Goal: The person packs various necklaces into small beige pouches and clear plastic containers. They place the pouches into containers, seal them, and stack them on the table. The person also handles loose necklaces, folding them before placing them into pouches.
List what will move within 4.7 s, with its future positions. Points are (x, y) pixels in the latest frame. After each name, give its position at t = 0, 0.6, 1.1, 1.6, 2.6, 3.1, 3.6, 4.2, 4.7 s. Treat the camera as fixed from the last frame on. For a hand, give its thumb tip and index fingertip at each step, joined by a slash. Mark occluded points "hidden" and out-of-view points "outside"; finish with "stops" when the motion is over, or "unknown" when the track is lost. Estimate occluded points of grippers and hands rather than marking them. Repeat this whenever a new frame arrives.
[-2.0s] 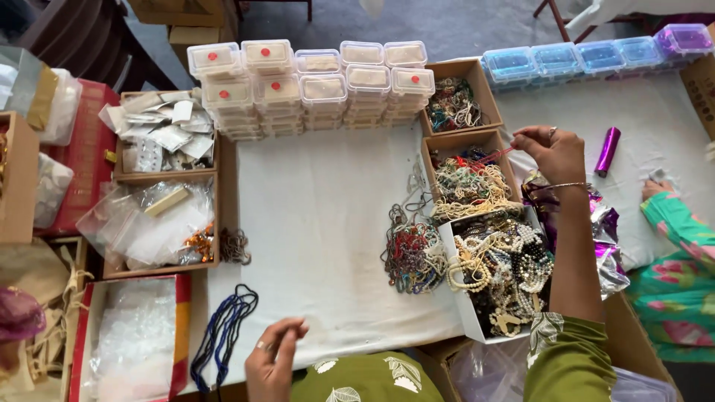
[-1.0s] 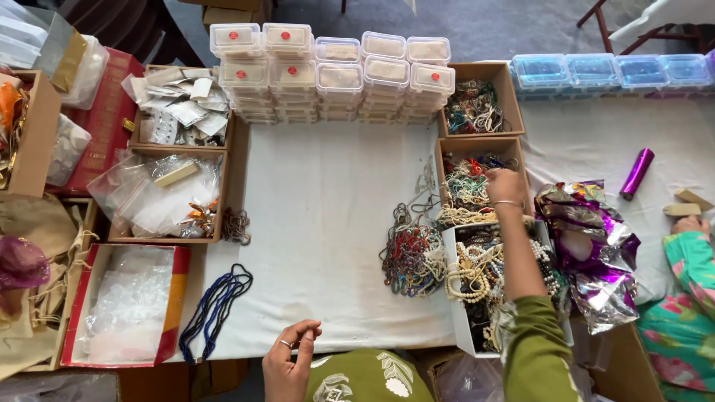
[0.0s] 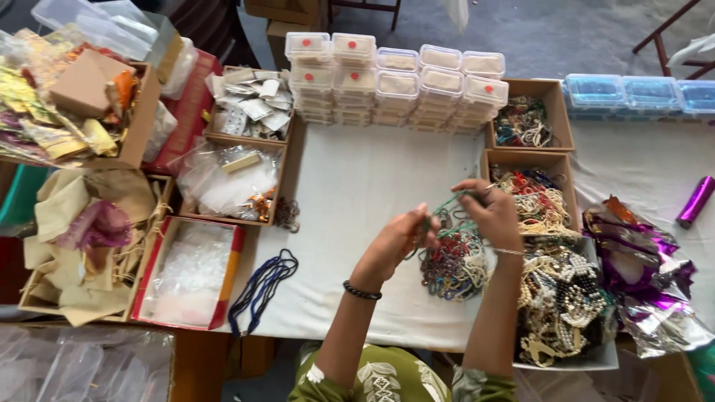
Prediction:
green bead necklace: (445, 208) (369, 250) (350, 234) (356, 245) (353, 246) (354, 251) (361, 243) (373, 239) (380, 237)
left hand: (419, 203)/(434, 220) (358, 225)/(372, 248) (319, 215)/(345, 216) (338, 226)/(357, 231) (343, 231)/(356, 249) (277, 231)/(275, 234) (171, 250)/(159, 243) (145, 172)/(139, 162) (130, 157)/(115, 159)
right hand: (457, 201)/(452, 194) (370, 235)/(374, 224) (366, 243)/(367, 215) (367, 245)/(369, 237) (359, 247)/(357, 229) (357, 242)/(352, 236) (361, 235)/(357, 229) (376, 228)/(372, 223) (387, 227)/(387, 218)

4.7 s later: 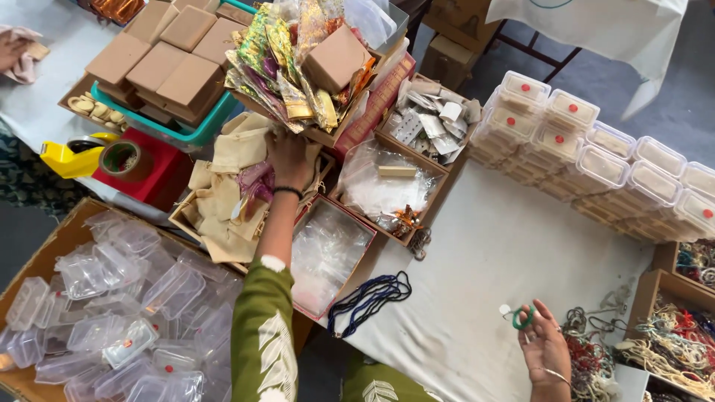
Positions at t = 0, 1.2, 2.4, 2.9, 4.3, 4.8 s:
green bead necklace: (522, 318) hidden (535, 330) (522, 324) hidden hidden
small beige pouch: hidden (515, 317) (502, 319) (510, 325) (489, 313) (490, 313)
left hand: (311, 143)/(297, 139) (515, 331)/(514, 323) (496, 313)/(490, 315) (507, 317)/(501, 317) (455, 335)/(453, 322) (464, 343)/(461, 325)
right hand: (538, 314)/(535, 301) (501, 319)/(507, 315) (544, 330)/(544, 314) (525, 323)/(529, 307) (505, 349)/(510, 337) (501, 343)/(503, 338)

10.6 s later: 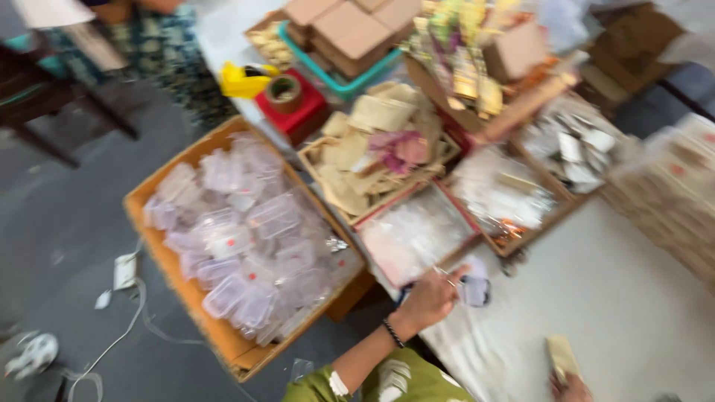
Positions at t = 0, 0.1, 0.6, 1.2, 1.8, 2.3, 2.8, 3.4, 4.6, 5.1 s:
small beige pouch: (562, 357) (574, 368) (556, 383) (542, 358) hidden hidden hidden hidden hidden hidden
clear plastic container with red sticker: (471, 281) (523, 333) (569, 368) (571, 360) (573, 378) (561, 384) (561, 382) (593, 352) outside outside
left hand: (446, 293)/(466, 265) (486, 324)/(513, 300) (522, 355)/(523, 353) (515, 375)/(538, 368) (509, 376)/(532, 373) (508, 380)/(523, 361) (513, 377)/(531, 358) (507, 359)/(517, 334) unknown
right hand: (572, 368)/(562, 364) (583, 382)/(575, 376) (576, 396)/(573, 400) (555, 363)/(567, 359) outside/(580, 378) (545, 401)/(559, 380) (541, 393)/(558, 379) (581, 361)/(593, 352) outside (707, 290)/outside

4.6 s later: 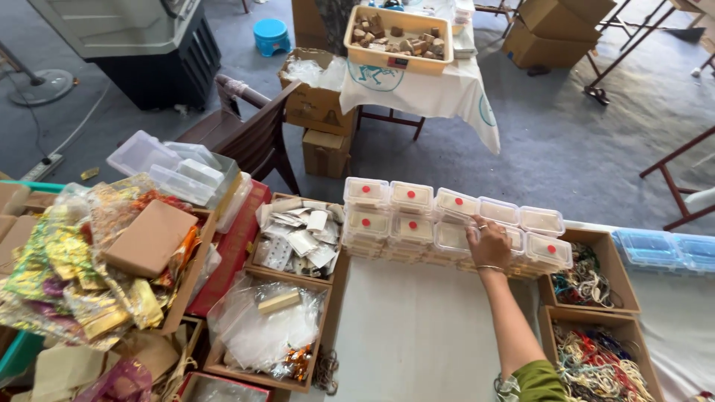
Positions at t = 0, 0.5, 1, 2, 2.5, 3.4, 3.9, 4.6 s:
clear plastic container with red sticker: (457, 205) (470, 216) stops
right hand: (468, 230)/(475, 216) (433, 273)/(435, 256) (562, 377)/(561, 359) outside outside outside outside outside

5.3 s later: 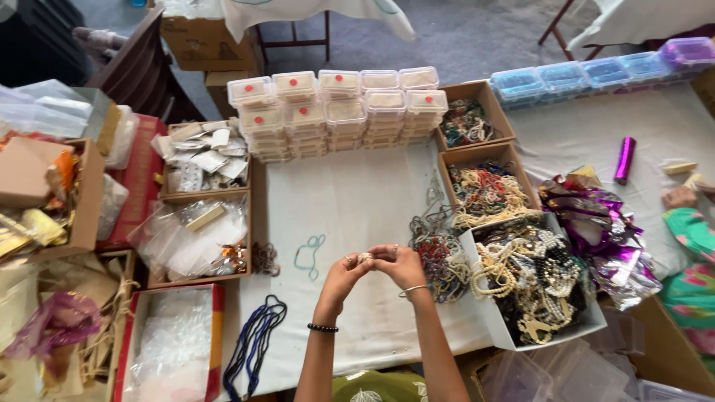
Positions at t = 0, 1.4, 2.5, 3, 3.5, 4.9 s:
white bead necklace: (365, 258) (361, 260) (440, 230) (442, 233) (439, 233) (426, 264)
left hand: (370, 261)/(374, 261) (318, 272)/(314, 265) (102, 274)/(77, 275) (74, 283)/(61, 291) unknown
right hand: (372, 261)/(371, 252) (369, 262)/(369, 254) (446, 232)/(450, 225) (445, 236)/(449, 228) (443, 234)/(447, 226) (427, 267)/(429, 260)

